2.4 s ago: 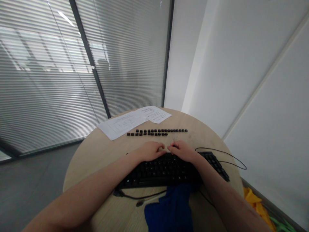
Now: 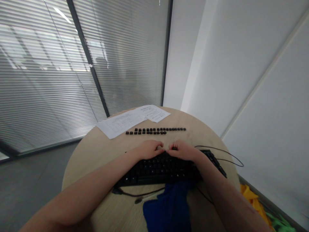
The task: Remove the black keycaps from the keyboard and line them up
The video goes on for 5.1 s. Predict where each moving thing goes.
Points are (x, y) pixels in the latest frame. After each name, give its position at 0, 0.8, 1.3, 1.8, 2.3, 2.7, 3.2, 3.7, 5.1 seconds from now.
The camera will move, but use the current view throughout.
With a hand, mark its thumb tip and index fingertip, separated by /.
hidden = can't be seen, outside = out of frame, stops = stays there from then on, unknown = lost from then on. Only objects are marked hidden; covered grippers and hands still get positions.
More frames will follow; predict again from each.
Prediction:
wire keycap puller: (173, 147) (174, 148) (177, 147) (177, 143) (172, 145) (172, 145) (180, 137) (175, 143) (180, 142)
black keycap: hidden hidden (173, 152) (171, 147) (165, 147) (164, 146) (164, 142) (165, 143) (173, 141)
right hand: (167, 153)/(173, 158) (169, 146)/(174, 153) (176, 137)/(180, 146) (174, 137)/(177, 144) (170, 142)/(172, 148) (170, 141)/(173, 148) (176, 135)/(171, 137) (168, 144)/(168, 142) (174, 142)/(174, 141)

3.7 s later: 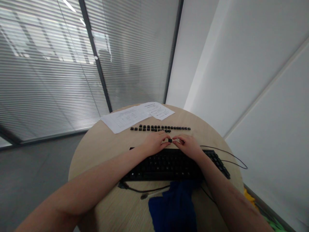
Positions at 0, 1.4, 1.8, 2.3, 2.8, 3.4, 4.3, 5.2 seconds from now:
wire keycap puller: (181, 142) (185, 141) (187, 139) (190, 137) (194, 134) (190, 141) (186, 146) (191, 145)
black keycap: (170, 140) (177, 139) (175, 133) (172, 131) stops
left hand: (170, 143)/(169, 140) (167, 146)/(164, 148) stops
right hand: (173, 142)/(173, 140) (178, 140)/(179, 139) (176, 134)/(177, 135) (174, 133)/(175, 134) (197, 123)/(187, 132) (191, 136)/(189, 140) (185, 141)/(186, 147) (189, 138)/(190, 145)

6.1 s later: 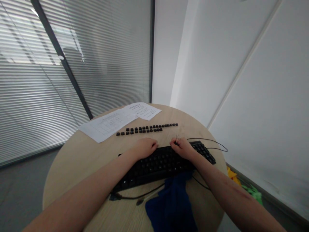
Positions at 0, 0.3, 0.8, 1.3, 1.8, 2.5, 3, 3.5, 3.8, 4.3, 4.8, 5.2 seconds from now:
wire keycap puller: (176, 142) (178, 143) (177, 141) (170, 143) (170, 145) (178, 140) (170, 146) (170, 147) stops
black keycap: hidden hidden (170, 145) (163, 143) (161, 144) (160, 143) (161, 144) (162, 144) stops
left hand: (158, 145)/(154, 149) (157, 145)/(154, 149) (157, 145)/(153, 149) (161, 147)/(161, 142) (160, 146)/(160, 144) (159, 147)/(159, 143) (160, 146)/(161, 143) (161, 147)/(162, 144) (161, 147)/(162, 144) (161, 148)/(162, 145) stops
right hand: (170, 144)/(174, 149) (173, 142)/(176, 148) (176, 136)/(177, 142) (170, 143)/(170, 145) (169, 145)/(167, 145) (175, 137)/(171, 141) (168, 145)/(166, 143) (166, 149)/(164, 146) (167, 148)/(164, 146) (166, 148)/(164, 146) (167, 149)/(164, 149) (167, 149)/(164, 150)

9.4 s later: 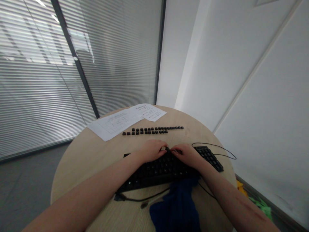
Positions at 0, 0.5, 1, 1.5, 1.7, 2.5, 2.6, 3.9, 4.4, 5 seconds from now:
wire keycap puller: (176, 151) (176, 150) (176, 150) (177, 150) (180, 147) (180, 147) (180, 147) (178, 149) (178, 150) (181, 133)
black keycap: (167, 148) (167, 148) (168, 146) (168, 145) (168, 144) hidden hidden (169, 147) (170, 147) (174, 133)
right hand: (173, 152)/(170, 153) (174, 152)/(170, 152) (174, 152)/(170, 153) (175, 151)/(171, 151) (175, 147)/(172, 147) (175, 147)/(173, 147) (175, 147)/(172, 147) (173, 148)/(171, 147) (172, 150)/(169, 147) (175, 135)/(174, 133)

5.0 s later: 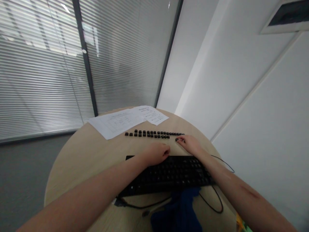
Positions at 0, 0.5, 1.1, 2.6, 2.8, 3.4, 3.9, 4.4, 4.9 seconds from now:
black keycap: (177, 140) (172, 138) stops
left hand: (167, 154)/(167, 156) (169, 157)/(167, 159) (169, 149)/(165, 153) (169, 146)/(164, 151) (168, 146)/(164, 151) (167, 148)/(164, 151) (165, 150)/(162, 153) stops
right hand: (177, 141)/(176, 140) (172, 138)/(171, 137) (174, 139)/(172, 136) (174, 137)/(174, 137) (174, 138)/(174, 138) (184, 130)/(181, 131) (178, 136)/(177, 137) (173, 138)/(174, 138) (175, 136)/(172, 134)

